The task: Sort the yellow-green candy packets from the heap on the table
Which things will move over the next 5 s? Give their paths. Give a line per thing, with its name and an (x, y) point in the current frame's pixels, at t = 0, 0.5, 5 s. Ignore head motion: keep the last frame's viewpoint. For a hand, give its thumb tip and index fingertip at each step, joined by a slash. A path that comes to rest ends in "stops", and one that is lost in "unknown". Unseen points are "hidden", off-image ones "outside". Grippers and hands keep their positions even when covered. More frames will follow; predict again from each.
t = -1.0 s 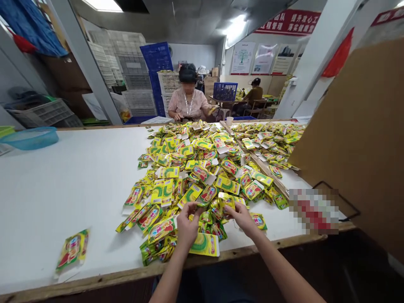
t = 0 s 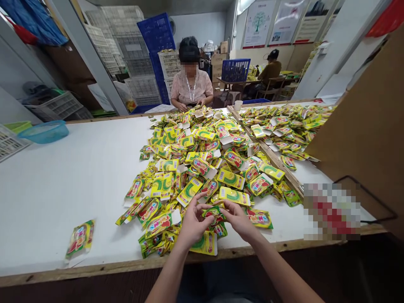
small yellow-green candy sachets: (216, 207) (234, 210) hidden
yellow-green candy box: hidden (199, 157) (279, 153)
left hand: (216, 218)/(208, 196) (199, 175)/(210, 161) unknown
right hand: (218, 207)/(215, 206) (233, 210)/(229, 207) (283, 150)/(290, 147)

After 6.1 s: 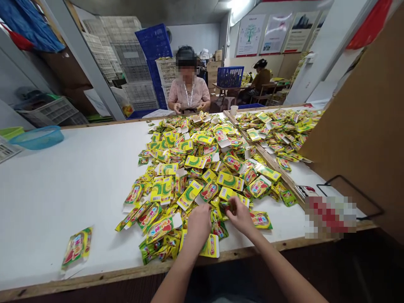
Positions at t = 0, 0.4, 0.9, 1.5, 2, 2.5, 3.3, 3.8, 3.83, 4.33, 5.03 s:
small yellow-green candy sachets: hidden (242, 211) (232, 200) (244, 218) (235, 210) (258, 193) (229, 191) hidden hidden hidden hidden
yellow-green candy box: (210, 191) (210, 191) (210, 191) (211, 191) (218, 192) (222, 204) (221, 207) (222, 218) (222, 216) (226, 229) hidden
left hand: (208, 209)/(211, 208) (221, 214)/(222, 200) (223, 199)/(225, 200) (222, 201)/(218, 193) (216, 189)/(207, 180) (223, 213)/(219, 198) (224, 214)/(217, 200) (224, 224)/(219, 211) (224, 224)/(219, 212) (233, 237)/(221, 216) (200, 211)/(205, 208)
right hand: (227, 210)/(223, 204) (238, 206)/(238, 206) (241, 197)/(239, 198) (241, 214)/(236, 213) (238, 206)/(228, 202) (252, 193)/(249, 189) (231, 195)/(233, 188) (219, 225)/(221, 222) (219, 224)/(222, 222) (227, 224)/(225, 214) (226, 191)/(222, 192)

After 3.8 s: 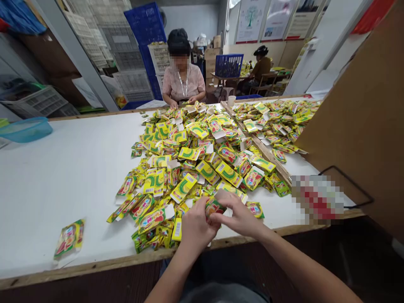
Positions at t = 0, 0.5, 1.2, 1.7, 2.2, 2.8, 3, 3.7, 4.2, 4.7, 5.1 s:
yellow-green candy box: (215, 208) (219, 220) hidden hidden hidden hidden hidden hidden hidden hidden hidden
small yellow-green candy sachets: hidden hidden hidden (202, 190) (201, 201) (227, 210) (228, 207) (219, 194) (212, 192) hidden hidden
yellow-green candy box: hidden hidden (176, 183) (176, 183) (176, 183) (186, 182) (192, 181) (200, 208) (204, 209) (203, 214) (200, 212)
left hand: (216, 216)/(211, 203) (224, 228)/(213, 208) (193, 203)/(199, 200) (193, 186)/(196, 184) (198, 199)/(200, 195) (179, 178)/(194, 174) (185, 177)/(191, 172) (209, 215)/(203, 194) (208, 217)/(205, 193) (214, 223)/(206, 199) (214, 222)/(205, 198)
right hand: (210, 216)/(213, 214) (218, 216)/(218, 206) (220, 183)/(216, 184) (210, 187)/(206, 184) (202, 197)/(201, 202) (226, 206)/(226, 206) (229, 204)/(228, 204) (219, 199)/(215, 198) (210, 199)/(208, 196) (204, 194)/(209, 193) (208, 196)/(207, 191)

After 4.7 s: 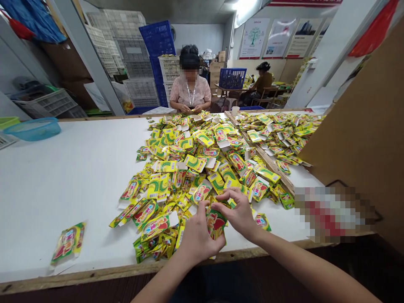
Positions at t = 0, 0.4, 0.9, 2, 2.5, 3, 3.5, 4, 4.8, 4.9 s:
yellow-green candy box: (215, 221) (213, 219) (208, 221) (203, 219) (202, 216) (262, 157) hidden hidden hidden hidden
small yellow-green candy sachets: hidden hidden hidden hidden hidden hidden hidden (213, 197) (232, 188) (235, 190)
left hand: (220, 232)/(212, 208) (221, 232)/(211, 206) (212, 232)/(206, 206) (200, 214)/(197, 208) (205, 215)/(202, 212) (208, 228)/(203, 212) (203, 198)/(210, 192) (205, 183)/(206, 183) (212, 184)/(212, 180) (208, 184)/(211, 181)
right hand: (211, 202)/(216, 201) (216, 204)/(214, 199) (208, 224)/(209, 217) (207, 225)/(203, 225) (216, 215)/(221, 203) (274, 158)/(276, 157) (208, 197)/(204, 191) (216, 200)/(211, 191) (228, 186)/(229, 183) (230, 189)/(231, 188)

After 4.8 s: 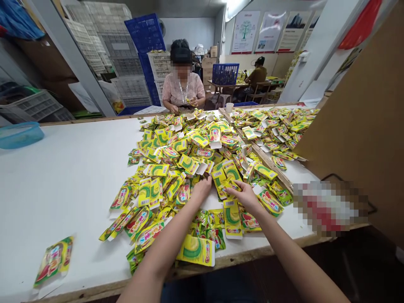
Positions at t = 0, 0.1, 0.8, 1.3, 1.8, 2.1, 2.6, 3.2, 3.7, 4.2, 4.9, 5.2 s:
small yellow-green candy sachets: (229, 189) (232, 192) (212, 221) (229, 207) (210, 211) (206, 210) hidden hidden hidden hidden hidden hidden
yellow-green candy box: hidden hidden (183, 194) (189, 191) (196, 226) (199, 228) (197, 227) (212, 234) hidden hidden hidden hidden
small yellow-green candy sachets: hidden hidden hidden hidden hidden hidden hidden hidden hidden (203, 215) (201, 217) (228, 215)
yellow-green candy box: hidden hidden hidden hidden (184, 202) (184, 202) (184, 202) (184, 202) (184, 202) (184, 202) (184, 202) (193, 203)
left hand: (208, 186)/(209, 181) (204, 186)/(208, 183) (205, 208)/(205, 217) (184, 193)/(183, 182) (200, 226)/(194, 208) (201, 230)/(196, 209) (206, 227)/(196, 206) (206, 237)/(204, 226) (175, 227)/(177, 220) (181, 207)/(176, 200) (196, 234)/(208, 226) (208, 210)/(198, 199)
right hand: (224, 188)/(225, 184) (227, 191)/(228, 189) (209, 223)/(211, 223) (227, 208)/(226, 204) (205, 217)/(204, 216) (206, 216)/(211, 218) (200, 224)/(196, 217) (215, 218)/(219, 200) (233, 189)/(227, 190) (209, 211)/(199, 209) (204, 212)/(204, 218) (224, 214)/(225, 213)

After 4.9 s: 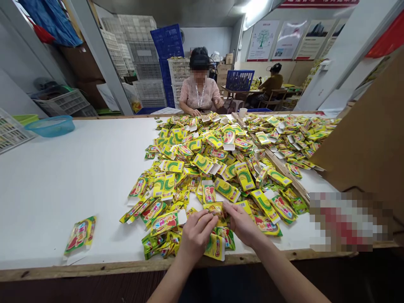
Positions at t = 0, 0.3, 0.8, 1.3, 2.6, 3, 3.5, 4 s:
small yellow-green candy sachets: (215, 210) (240, 212) (245, 193) (226, 198) hidden hidden hidden hidden
yellow-green candy box: (208, 193) (208, 196) (219, 199) (218, 216) (303, 138) hidden hidden hidden
small yellow-green candy sachets: hidden hidden hidden hidden (228, 219) (228, 217) (228, 207) (224, 208)
left hand: (210, 226)/(221, 220) (221, 206)/(210, 195) (218, 209)/(212, 195) (222, 219)/(215, 204) (190, 209)/(191, 203) (213, 222)/(212, 213) (211, 214)/(212, 208) (217, 223)/(227, 220)
right hand: (220, 205)/(218, 211) (238, 210)/(237, 210) (245, 194)/(244, 187) (223, 202)/(224, 193) (289, 147)/(287, 142) (235, 223)/(225, 217) (228, 210)/(221, 207) (227, 204)/(224, 203)

